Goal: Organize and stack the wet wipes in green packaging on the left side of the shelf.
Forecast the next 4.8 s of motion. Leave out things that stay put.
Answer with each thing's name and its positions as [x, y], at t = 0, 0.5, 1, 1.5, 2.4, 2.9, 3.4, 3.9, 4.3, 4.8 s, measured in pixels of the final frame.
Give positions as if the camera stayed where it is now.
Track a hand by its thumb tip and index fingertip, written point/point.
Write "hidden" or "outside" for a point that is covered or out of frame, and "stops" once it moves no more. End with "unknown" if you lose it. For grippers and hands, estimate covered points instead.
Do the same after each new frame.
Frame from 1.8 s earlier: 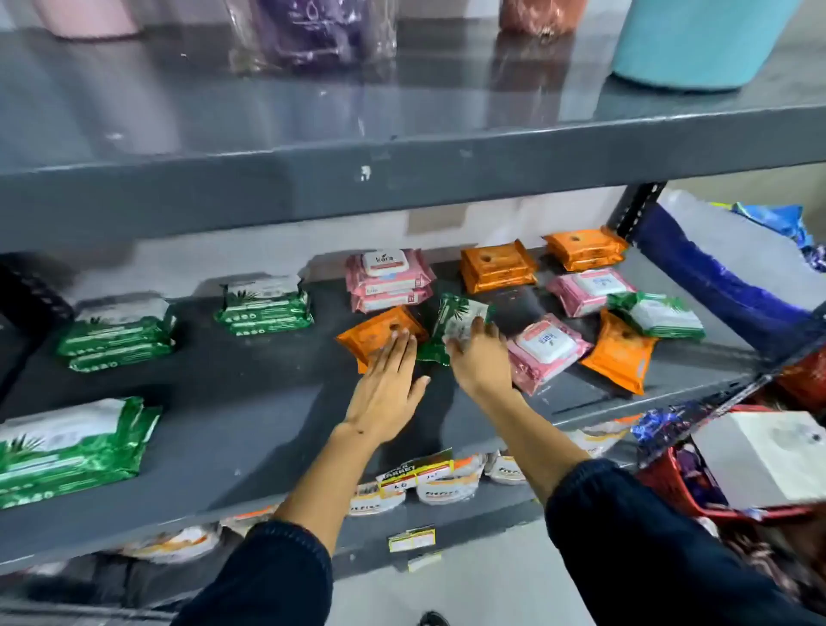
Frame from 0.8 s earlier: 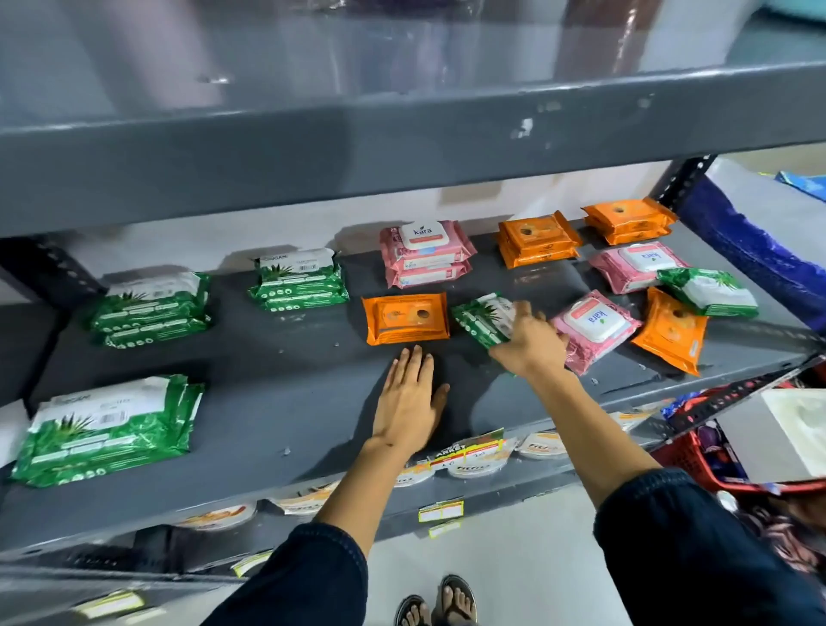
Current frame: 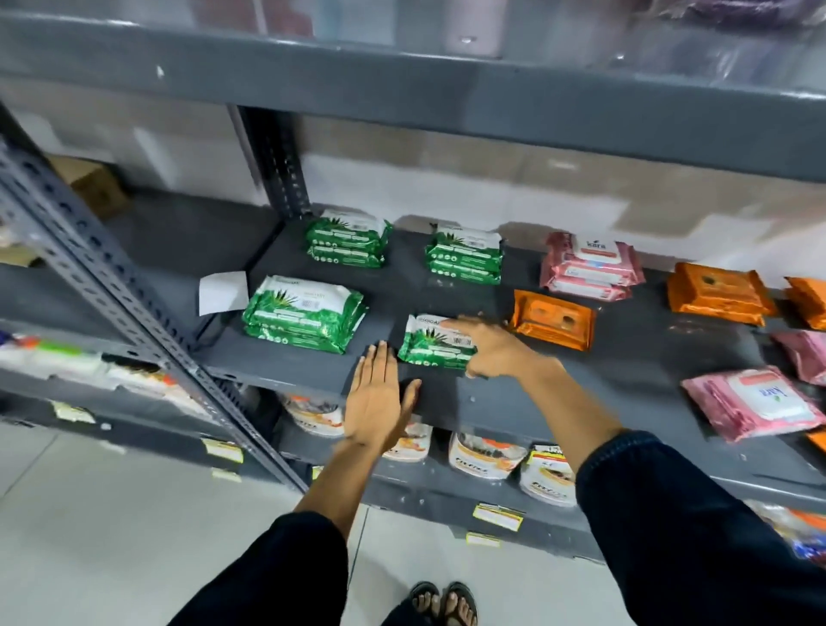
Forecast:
green wet wipes pack: outside outside outside outside outside outside outside [518, 329] [441, 322] [429, 327]
left hand: [415, 374]/[385, 342] [414, 375]/[388, 342] [544, 378]/[519, 340] [677, 421]/[653, 385] [666, 414]/[642, 382] [673, 412]/[648, 376] [678, 406]/[650, 368] [477, 408]/[462, 396] [436, 400]/[422, 377] [464, 424]/[462, 393]
right hand: [472, 373]/[442, 321] [442, 354]/[441, 317] [593, 353]/[590, 333] outside outside outside outside [543, 361]/[528, 298] [449, 343]/[462, 291] [436, 347]/[441, 290]

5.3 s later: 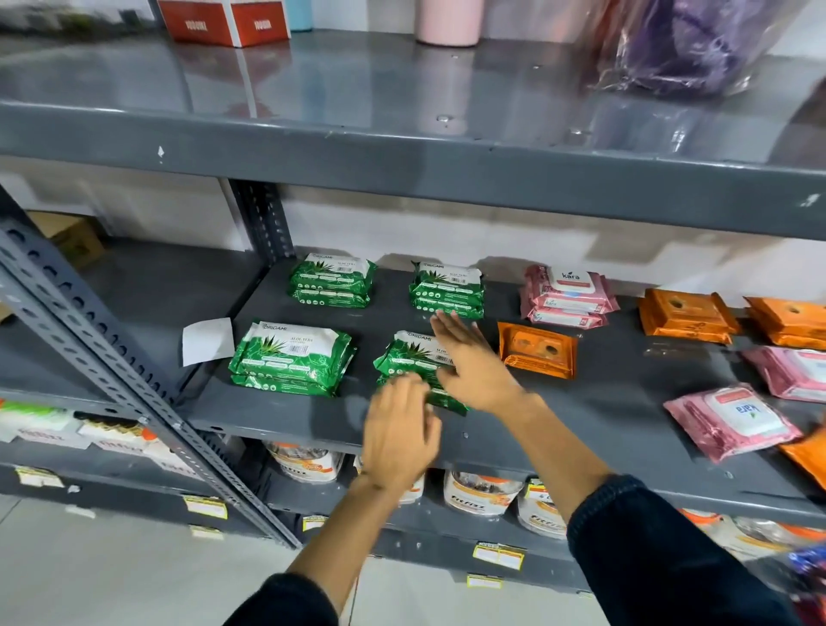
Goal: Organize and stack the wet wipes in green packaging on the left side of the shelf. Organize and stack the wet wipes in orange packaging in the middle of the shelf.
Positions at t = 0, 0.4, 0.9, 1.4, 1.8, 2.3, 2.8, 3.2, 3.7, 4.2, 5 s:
orange wet wipes pack: [537, 350] [537, 350] [537, 350] [541, 348] [546, 350] [565, 380] [572, 378] [578, 390] [692, 376] outside outside
left hand: [429, 412]/[430, 395] [409, 404]/[406, 346] [410, 394]/[407, 340] [525, 375]/[536, 334] [531, 383]/[537, 346] [567, 395]/[531, 376] [589, 404]/[540, 385] [575, 423]/[548, 372] [675, 408]/[652, 366] outside outside/[816, 413]
right hand: [440, 366]/[435, 312] [454, 406]/[427, 350] [461, 392]/[438, 337] [579, 394]/[573, 359] [591, 383]/[565, 351] [587, 390]/[588, 365] [618, 377]/[603, 363] [592, 406]/[566, 355] [720, 395]/[700, 339] outside outside

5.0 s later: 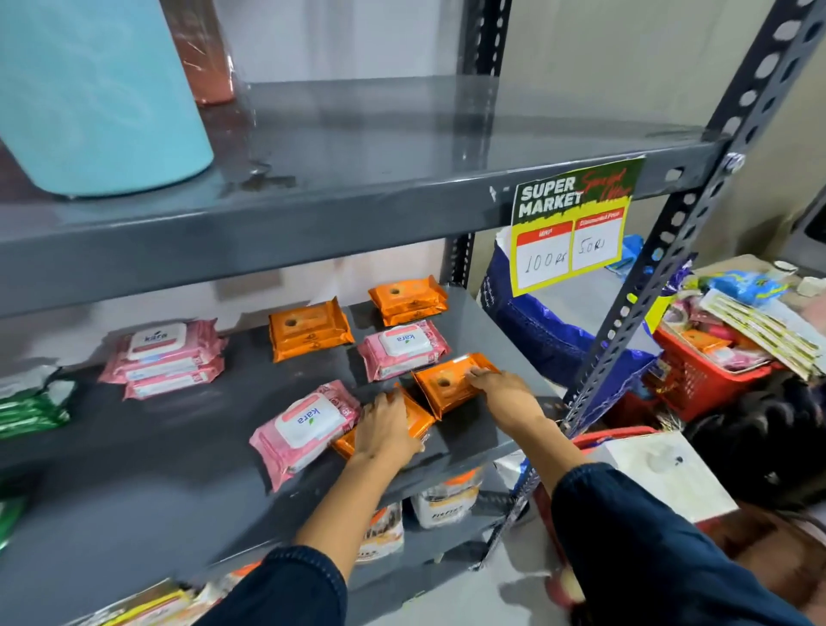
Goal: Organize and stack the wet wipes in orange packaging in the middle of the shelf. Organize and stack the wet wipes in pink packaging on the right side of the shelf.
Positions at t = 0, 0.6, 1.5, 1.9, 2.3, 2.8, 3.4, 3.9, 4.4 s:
orange wet wipes pack: [453, 383] [442, 391] [435, 405] stops
orange wet wipes pack: [394, 423] [362, 455] [368, 452] [397, 405] [438, 380] stops
pink Kara wipes pack: [403, 348] [403, 348] [403, 348] [403, 348] [403, 348] [403, 348] [384, 354] [370, 360] [366, 346]
left hand: [425, 446]/[395, 386] [378, 430]/[355, 400] [341, 470]/[368, 410] [388, 431]/[383, 391] [437, 401]/[426, 378] [438, 405]/[417, 376] [345, 349]/[345, 347] [339, 384]/[345, 361] [297, 395]/[310, 356]
right hand: [487, 389]/[467, 370] [435, 406]/[426, 397] [359, 495]/[398, 441] [405, 434]/[412, 377] [460, 390]/[438, 350] [460, 395]/[431, 350] [378, 330]/[395, 338] [353, 345]/[361, 320] [342, 343]/[397, 317]

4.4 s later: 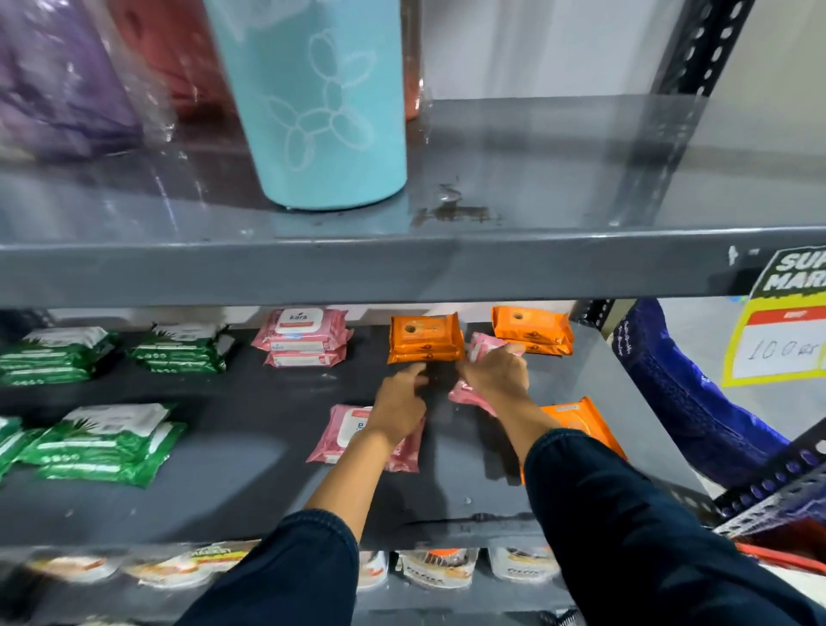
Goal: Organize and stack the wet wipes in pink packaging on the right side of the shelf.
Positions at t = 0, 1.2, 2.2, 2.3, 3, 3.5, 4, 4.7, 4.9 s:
pink Kara wipes pack: [481, 372] [271, 427] [254, 433] [257, 450] stops
pink Kara wipes pack: [356, 436] [356, 436] [356, 436] [356, 436] [385, 458] [273, 401] [255, 409] [258, 414] [261, 412]
left hand: [406, 404]/[424, 368] [228, 448]/[243, 420] [288, 452]/[281, 404] [318, 458]/[312, 414] [367, 491]/[368, 431] [243, 434]/[254, 380] [235, 441]/[228, 372] [242, 456]/[237, 379] [139, 425]/[117, 366]
right hand: [457, 362]/[519, 348] [269, 452]/[278, 389] [394, 394]/[413, 392] [402, 416]/[384, 381] [418, 495]/[412, 420] [297, 438]/[298, 373] [255, 439]/[283, 360] [264, 440]/[272, 374] [193, 449]/[180, 381]

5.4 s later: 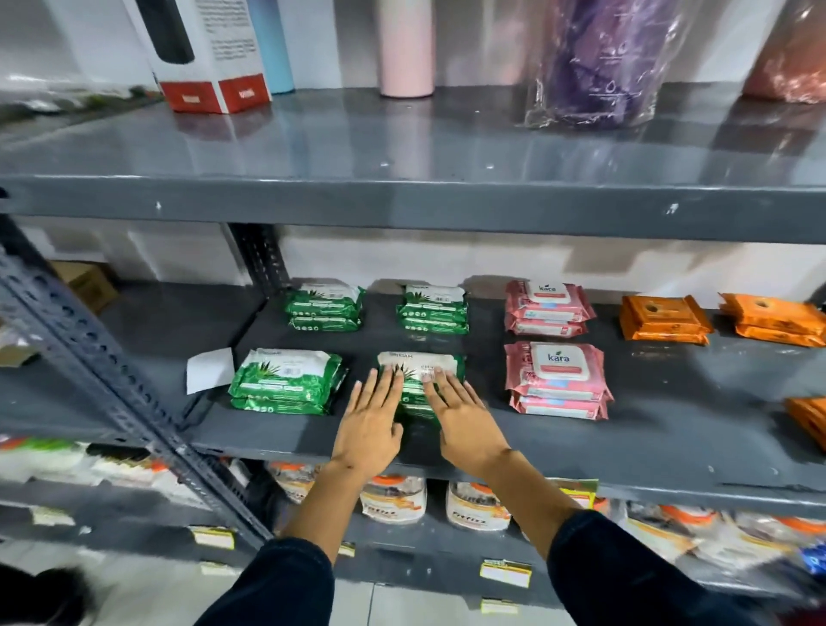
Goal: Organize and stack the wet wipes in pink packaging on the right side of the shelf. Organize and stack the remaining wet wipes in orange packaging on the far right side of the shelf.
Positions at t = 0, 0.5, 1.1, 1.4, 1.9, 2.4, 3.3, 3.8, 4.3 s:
orange wet wipes pack: [808, 432] [808, 432] [808, 432] [811, 448] [823, 443] outside [723, 399] [781, 394] [781, 394]
orange wet wipes pack: [812, 414] [812, 414] [812, 414] [810, 423] [824, 421] outside [713, 380] [766, 378] [766, 378]
left hand: [396, 414]/[396, 362] [410, 396]/[408, 346] [788, 441]/[774, 378] outside outside outside/[813, 380] [680, 421]/[670, 357] [791, 342]/[748, 308] [757, 306]/[719, 311]
right hand: [447, 421]/[427, 368] [452, 408]/[443, 352] [801, 433]/[798, 377] outside outside outside [732, 412]/[723, 369] [822, 364]/outside [818, 320]/[812, 329]

